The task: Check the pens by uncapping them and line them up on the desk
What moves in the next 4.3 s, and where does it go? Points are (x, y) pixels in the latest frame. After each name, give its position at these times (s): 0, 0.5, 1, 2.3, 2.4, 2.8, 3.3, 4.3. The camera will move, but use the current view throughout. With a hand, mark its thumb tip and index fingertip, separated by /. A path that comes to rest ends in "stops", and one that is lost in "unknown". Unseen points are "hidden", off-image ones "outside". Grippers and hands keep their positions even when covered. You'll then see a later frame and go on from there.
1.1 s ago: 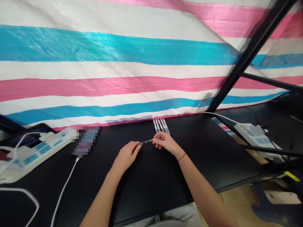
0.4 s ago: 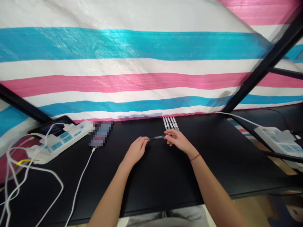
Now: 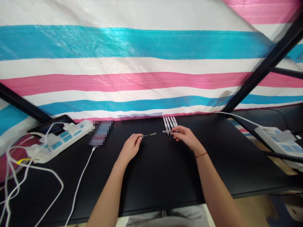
gel pen with dark grip: (147, 136) (148, 136) (150, 137) (154, 138) (155, 138) (156, 139) (156, 136) (163, 146)
clear pen cap: (168, 131) (166, 133) (164, 134) (164, 137) (164, 137) (164, 139) (163, 133) hidden
left hand: (141, 138)/(144, 136) (141, 139)/(142, 136) (144, 140)/(145, 137) (147, 141)/(149, 137) (147, 141)/(149, 137) (147, 140)/(149, 136) (148, 141)/(150, 137) (165, 152)/(163, 150)
right hand: (173, 133)/(173, 131) (172, 134)/(171, 131) (171, 134)/(170, 131) (165, 138)/(165, 135) (165, 138)/(165, 138) (166, 136)/(167, 140) (166, 133)/(165, 132) (163, 137)/(164, 129)

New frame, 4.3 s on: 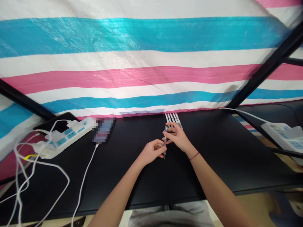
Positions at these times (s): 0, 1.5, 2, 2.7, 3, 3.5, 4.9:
gel pen with dark grip: (165, 143) (165, 144) (164, 144) (164, 144) (164, 145) (163, 141) (181, 124)
left hand: (168, 148)/(165, 146) (167, 147)/(165, 136) (167, 147)/(167, 137) (167, 147)/(166, 138) (167, 148)/(166, 138) (166, 145)/(164, 136) (156, 136)/(155, 136)
right hand: (165, 133)/(167, 125) (164, 135)/(165, 127) (164, 135)/(165, 127) (164, 136)/(165, 128) (164, 136)/(165, 128) (164, 133)/(165, 123) (161, 138)/(163, 140)

